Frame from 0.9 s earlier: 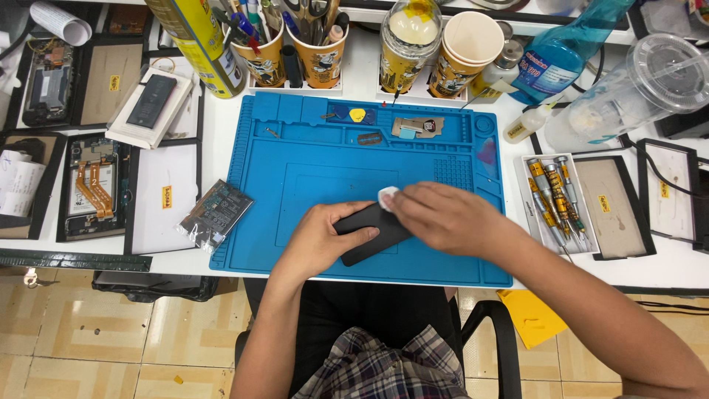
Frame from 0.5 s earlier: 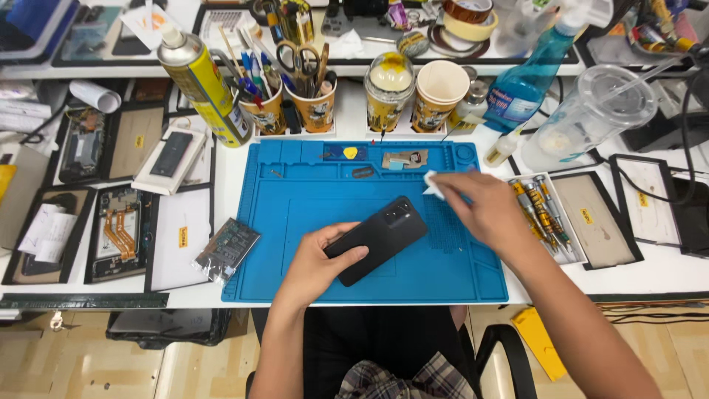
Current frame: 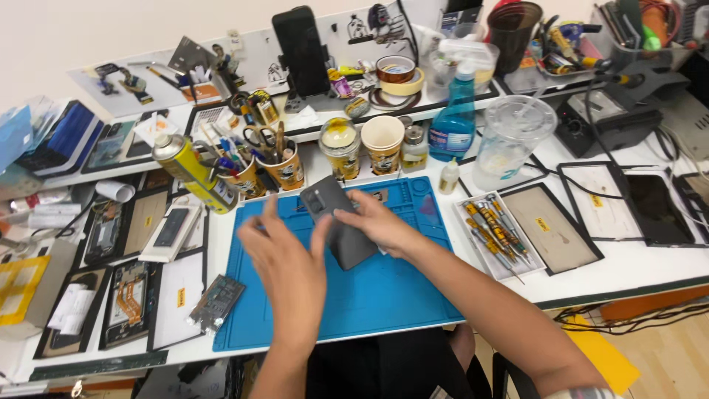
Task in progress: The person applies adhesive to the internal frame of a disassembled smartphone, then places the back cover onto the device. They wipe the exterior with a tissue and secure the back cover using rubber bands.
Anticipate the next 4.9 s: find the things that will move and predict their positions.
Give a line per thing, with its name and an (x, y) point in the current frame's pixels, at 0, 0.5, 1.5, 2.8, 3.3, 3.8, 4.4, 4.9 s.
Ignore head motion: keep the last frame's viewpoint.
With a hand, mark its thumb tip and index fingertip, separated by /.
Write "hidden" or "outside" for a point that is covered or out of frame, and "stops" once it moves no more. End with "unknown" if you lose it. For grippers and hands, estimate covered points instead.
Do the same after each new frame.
black smartphone: (339, 222) (362, 259) (368, 204) (382, 197) (359, 226) (364, 227) (359, 234) (356, 245)
white tissue: (382, 248) (385, 247) (389, 246) (367, 232) hidden hidden hidden hidden
yellow rubber band: hidden hidden hidden (391, 213) (376, 240) (381, 243) (378, 249) (374, 260)
yellow rubber band: hidden hidden (318, 259) (318, 259) (318, 259) (315, 261) (307, 240) (321, 208)
left hand: (326, 220)/(269, 198) (373, 138)/(373, 135) (300, 221)/(301, 228) (396, 293)/(389, 258) (347, 274)/(340, 276) (304, 270)/(305, 271) (303, 236)/(302, 236) (313, 213)/(305, 202)
right hand: (335, 211)/(330, 204) (334, 223)/(328, 205) (368, 182)/(364, 183) (386, 178)/(382, 175) (347, 218)/(343, 202) (348, 221)/(344, 196) (341, 231)/(337, 212) (335, 242)/(331, 233)

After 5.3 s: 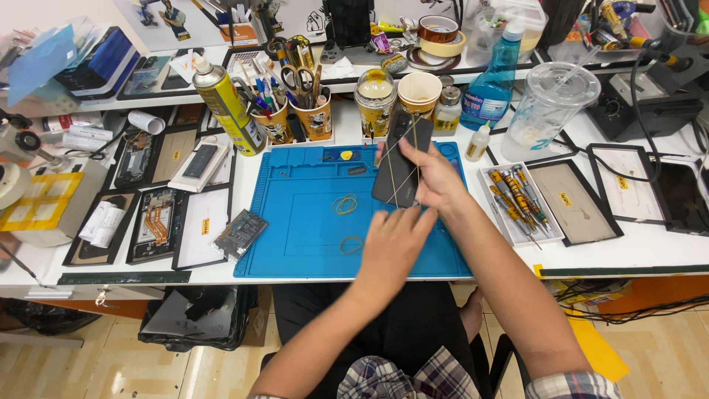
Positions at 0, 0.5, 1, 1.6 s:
black smartphone: (401, 158) (387, 169) (380, 205) (402, 176)
yellow rubber band: (393, 183) (382, 196) (391, 224) (408, 194)
yellow rubber band: (404, 177) (396, 190) (371, 206) (414, 180)
yellow rubber band: (347, 204) (344, 200) (343, 171) (369, 158)
left hand: (419, 223)/(432, 216) (343, 197)/(333, 191) (335, 169)/(328, 158) (354, 167)/(344, 183)
right hand: (393, 139)/(394, 135) (383, 155)/(377, 141) (364, 181)/(355, 160) (395, 144)/(391, 150)

